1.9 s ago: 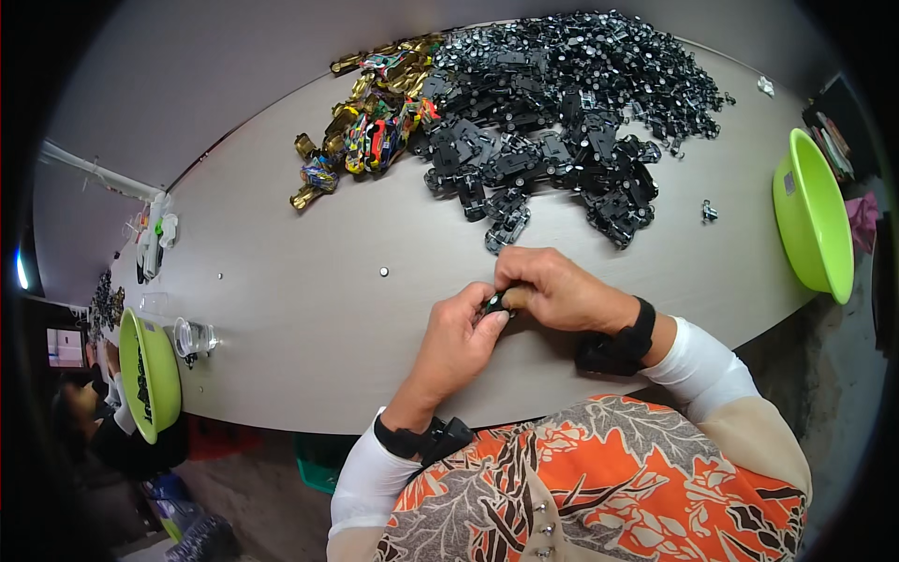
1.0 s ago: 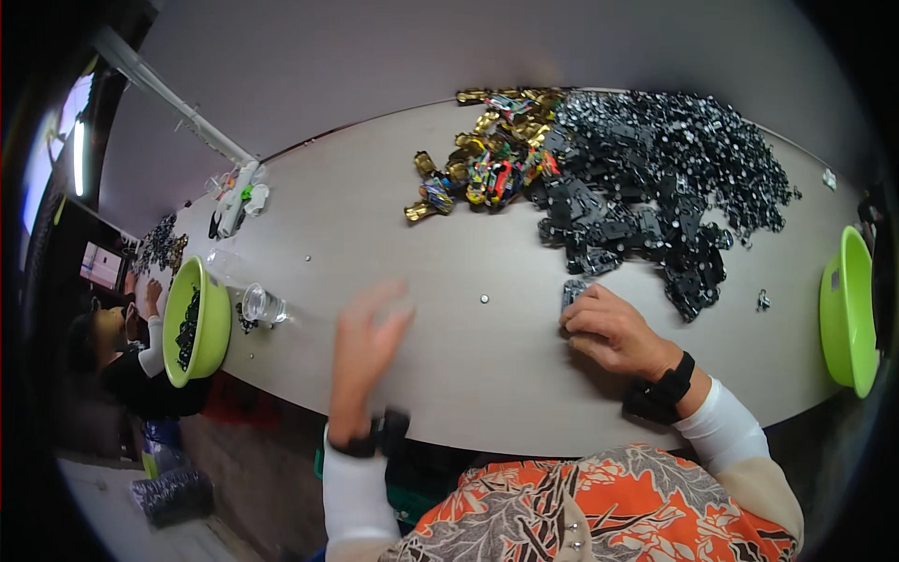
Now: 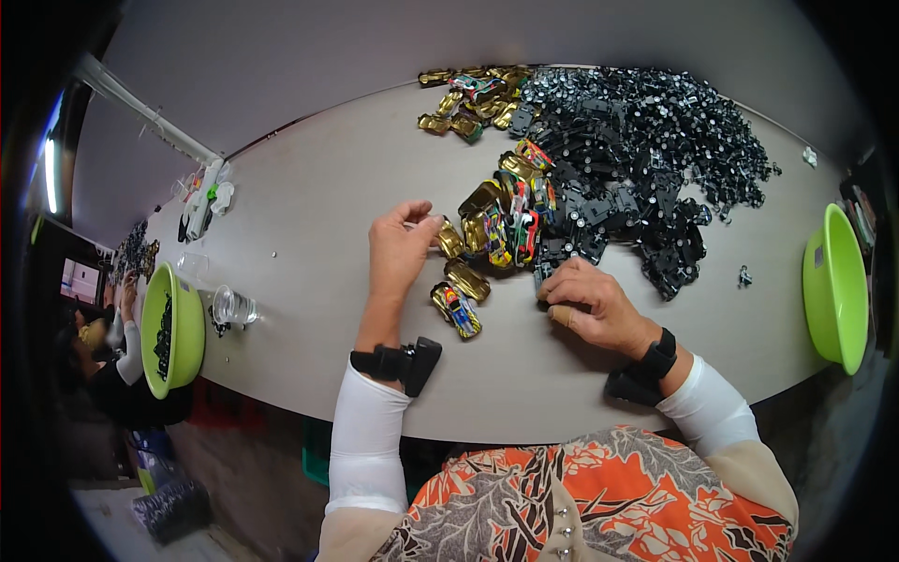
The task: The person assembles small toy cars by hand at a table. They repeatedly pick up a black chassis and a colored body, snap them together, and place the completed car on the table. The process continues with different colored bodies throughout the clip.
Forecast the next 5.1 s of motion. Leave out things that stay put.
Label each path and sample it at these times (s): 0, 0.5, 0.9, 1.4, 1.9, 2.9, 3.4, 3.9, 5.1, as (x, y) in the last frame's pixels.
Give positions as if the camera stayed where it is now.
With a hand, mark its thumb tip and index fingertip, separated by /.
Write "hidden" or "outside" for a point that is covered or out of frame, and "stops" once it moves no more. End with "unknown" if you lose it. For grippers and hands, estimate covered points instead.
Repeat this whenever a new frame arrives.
yellow and black car body: (448, 237) (444, 244) (561, 313) (599, 294) (592, 289) (603, 293) (596, 294) (585, 309) (572, 310)
black wheeled chassis: hidden hidden hidden (554, 271) (558, 296) (563, 291) (566, 297) (576, 310) (566, 318)
left hand: (440, 219)/(430, 206) (432, 233)/(436, 211) (543, 286)/(554, 274) (553, 281)/(536, 273) (557, 307)/(565, 278) (559, 300)/(563, 265) (567, 308)/(570, 275) (576, 314)/(577, 277) (581, 327)/(579, 311)
right hand: (558, 312)/(557, 308) (567, 303)/(563, 291) (568, 326)/(565, 298) (610, 305)/(607, 283) (603, 308)/(595, 279) (604, 301)/(609, 261) (597, 313)/(598, 279) (589, 321)/(586, 288) (595, 318)/(596, 314)

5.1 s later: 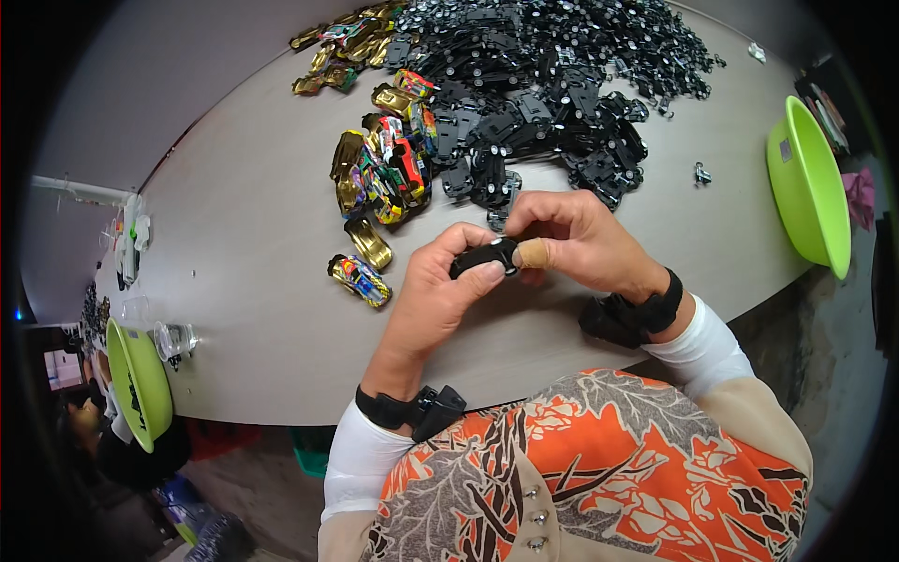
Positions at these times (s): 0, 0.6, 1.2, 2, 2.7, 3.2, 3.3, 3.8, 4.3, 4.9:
yellow and black car body: (489, 249) (467, 241) (479, 284) (352, 438) hidden hidden hidden hidden hidden hidden
black wheeled chassis: (483, 260) (464, 246) (474, 293) (352, 442) hidden hidden hidden hidden hidden hidden
blue multicolored car body: (360, 280) (360, 280) (360, 280) (360, 280) (503, 262) (533, 257) (536, 259) (535, 238) (515, 248) (535, 239)
black wheeled chassis: hidden hidden hidden hidden hidden (473, 171) (471, 168) (444, 212) (495, 254) (486, 249)
green and red car body with gold inside: hidden hidden hidden hidden (356, 295) (370, 283) stops
left hand: (505, 267)/(500, 248) (467, 246)/(452, 212) (488, 303)/(490, 287) (358, 446)/(351, 431) (409, 303)/(400, 279) (483, 175)/(464, 152) (481, 184)/(464, 150) (453, 219)/(435, 181) (494, 253)/(488, 231) (481, 255)/(488, 208)
right hand: (518, 254)/(518, 248) (504, 257)/(503, 249) (504, 283)/(498, 274) (431, 302)/(428, 281) (534, 266)/(528, 251) (554, 255)/(552, 251) (555, 258)/(552, 250) (547, 259)/(538, 230) (526, 271)/(514, 238) (546, 234)/(523, 203)

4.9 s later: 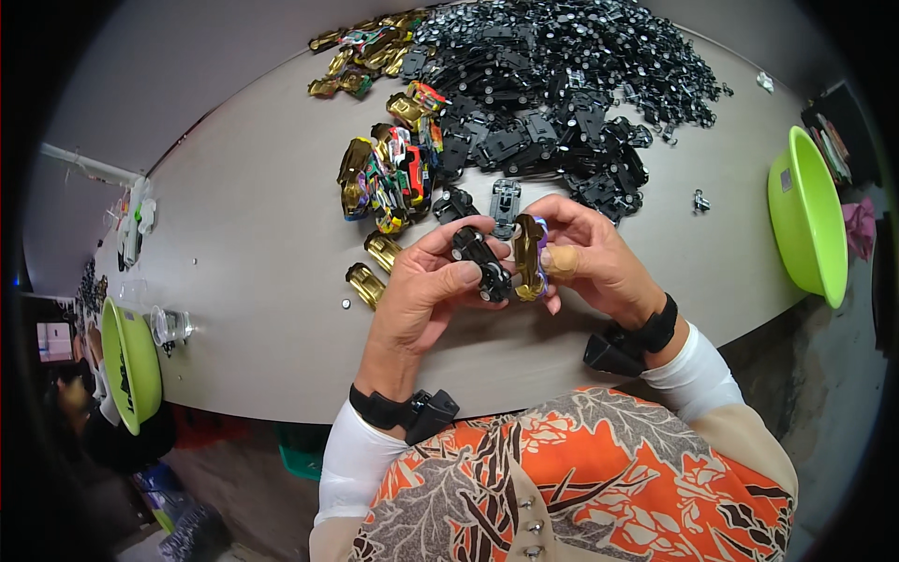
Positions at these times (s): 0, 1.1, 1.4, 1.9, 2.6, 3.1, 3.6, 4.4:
blue multicolored car body: (530, 256) (509, 259) (505, 266) (509, 270) (503, 270) (509, 296) (501, 293) (478, 277)
black wheeled chassis: (482, 263) (491, 271) (500, 278) (505, 283) (495, 285) (505, 303) (498, 300) (477, 283)
left hand: (477, 267)/(487, 223) (498, 283)/(498, 232) (505, 291)/(504, 234) (509, 282)/(509, 233) (513, 289)/(511, 271) (527, 317)/(516, 297) (524, 312)/(514, 301) (491, 282)/(484, 253)
right hand: (541, 252)/(521, 221) (520, 284)/(512, 241) (519, 291)/(500, 251) (519, 294)/(506, 260) (532, 287)/(523, 267) (529, 301)/(526, 287) (526, 289)/(516, 291) (529, 275)/(516, 270)

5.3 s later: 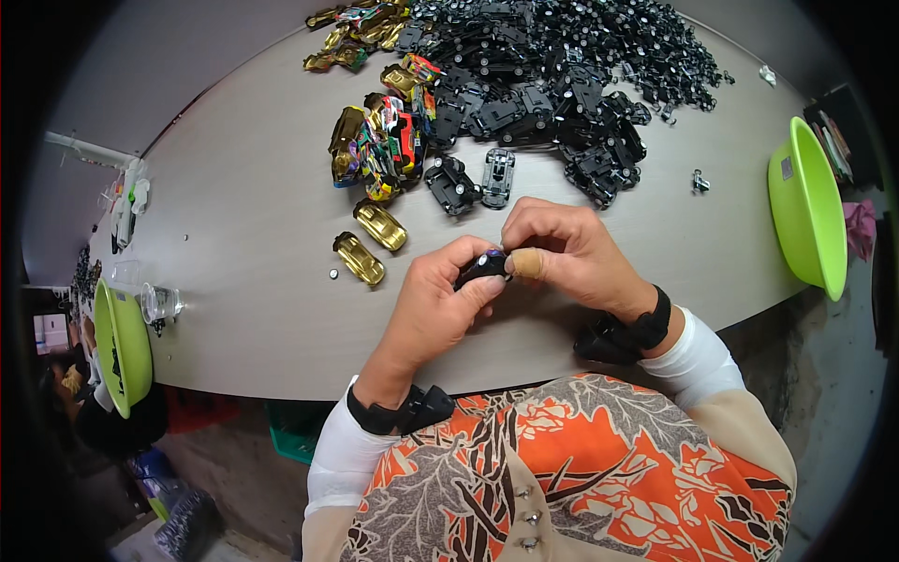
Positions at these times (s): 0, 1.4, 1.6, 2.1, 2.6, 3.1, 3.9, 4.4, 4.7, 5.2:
white and green car body with gold inside: (379, 225) (387, 228) (389, 220) (430, 312) (400, 309) (448, 300) (454, 264) (508, 219) (512, 216) (468, 213)
black wheeled chassis: hidden (436, 371) (436, 371) (436, 371) (389, 349) (407, 318) (435, 262) (448, 224) (472, 217) (455, 219)
left hand: (503, 282)/(504, 267) (386, 240)/(385, 236) (392, 222)/(391, 220) (426, 335)/(402, 308) (397, 350)/(384, 320) (444, 317)/(419, 268) (458, 284)/(445, 243) (440, 227)/(439, 175) (467, 226)/(464, 174) (461, 233)/(455, 180)
right hand: (513, 261)/(513, 256) (514, 211)/(514, 202) (501, 247)/(492, 224) (479, 286)/(461, 272) (438, 313)/(414, 298) (476, 306)/(457, 283) (475, 290)/(465, 239) (507, 243)/(502, 167) (510, 235)/(504, 178) (483, 242)/(462, 192)

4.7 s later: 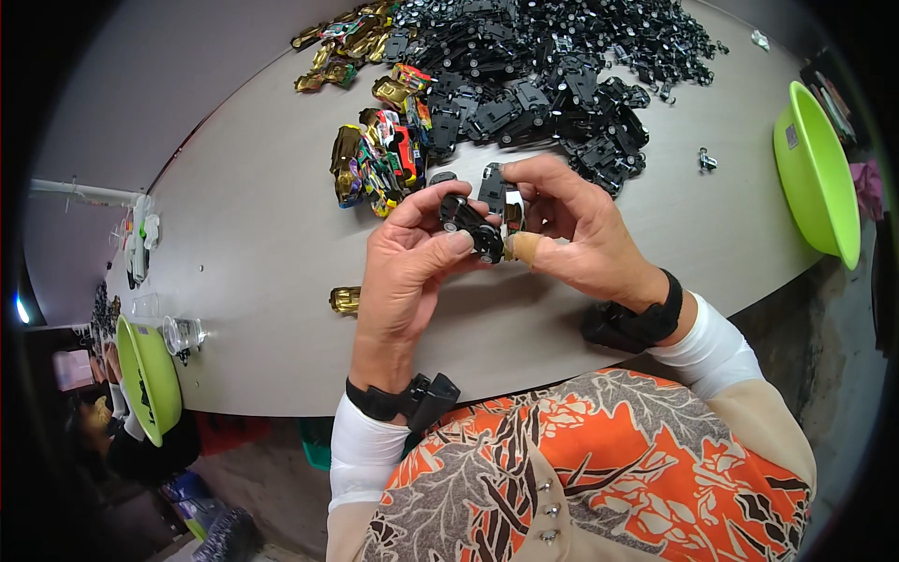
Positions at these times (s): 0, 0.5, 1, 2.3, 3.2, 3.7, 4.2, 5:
white and green car body with gold inside: (513, 222) (471, 224) (487, 222) (449, 219) (453, 246) (289, 281) (269, 284) (269, 284)
black wheeled chassis: (472, 229) (458, 232) (480, 234) (450, 224) (451, 253) (289, 280) (269, 282) (269, 282)
green and red car body with gold inside: (347, 299) (347, 299) (347, 299) (347, 299) (347, 299) (347, 299) (401, 255) (539, 171)
black wheeled chassis: (493, 187) (493, 187) (493, 187) (493, 187) (493, 187) (493, 197) (487, 208) (477, 201)
left hand: (470, 236)/(462, 183) (466, 243)/(455, 189) (479, 239)/(486, 203) (460, 229)/(440, 196) (476, 253)/(472, 239) (292, 273)/(280, 251) (405, 278)/(403, 235) (480, 214)/(481, 188)
right hand: (515, 240)/(502, 183) (489, 249)/(462, 202) (493, 238)/(485, 207) (489, 216)/(485, 205) (477, 236)/(475, 232) (513, 191)/(492, 175) (514, 212)/(502, 179) (552, 152)/(521, 142)

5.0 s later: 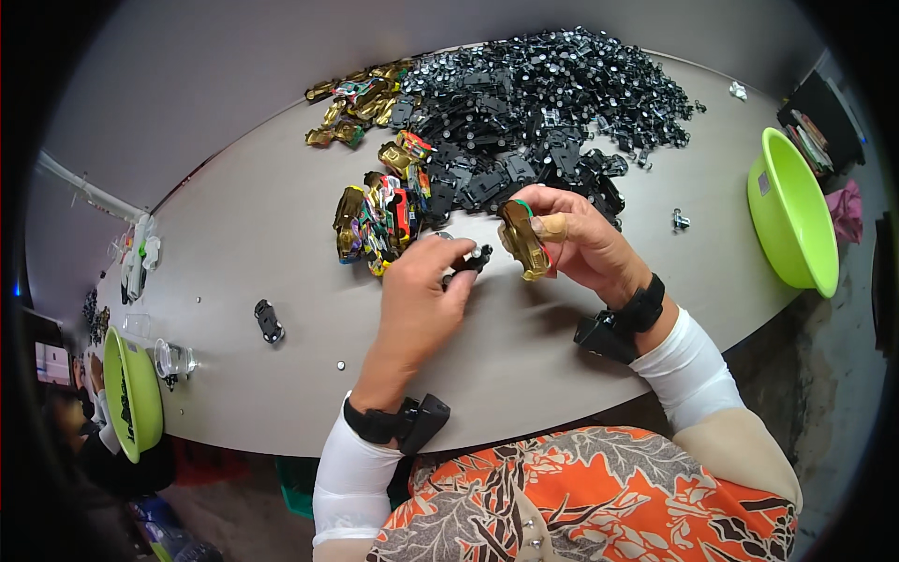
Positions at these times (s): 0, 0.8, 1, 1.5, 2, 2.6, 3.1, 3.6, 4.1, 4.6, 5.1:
green and red car body with gold inside: (524, 239) (486, 269) (497, 246) (493, 270) (479, 381) (479, 381) (483, 354) (511, 251) (514, 255) (509, 262) (494, 269)
black wheeled chassis: (468, 264) (469, 285) (496, 264) (465, 259) (442, 248) (436, 246) (440, 245) (462, 260) (468, 263) (474, 268) (485, 281)
left hand: (470, 277)/(472, 252) (453, 250)/(468, 242) (485, 288)/(481, 227) (458, 256)/(477, 246) (423, 238)/(447, 236) (427, 236)/(432, 226) (425, 239)/(435, 219) (452, 264)/(457, 231) (462, 268)/(461, 228) (471, 276)/(469, 235) (487, 288)/(485, 245)
right hand: (536, 222)/(509, 212) (503, 287)/(488, 263) (505, 256)/(493, 231) (499, 245)/(494, 232) (531, 250)/(506, 237) (501, 313)/(493, 308) (509, 358)/(502, 350) (513, 258)/(507, 214) (513, 264)/(511, 219) (512, 276)/(506, 241) (507, 290)/(492, 245)

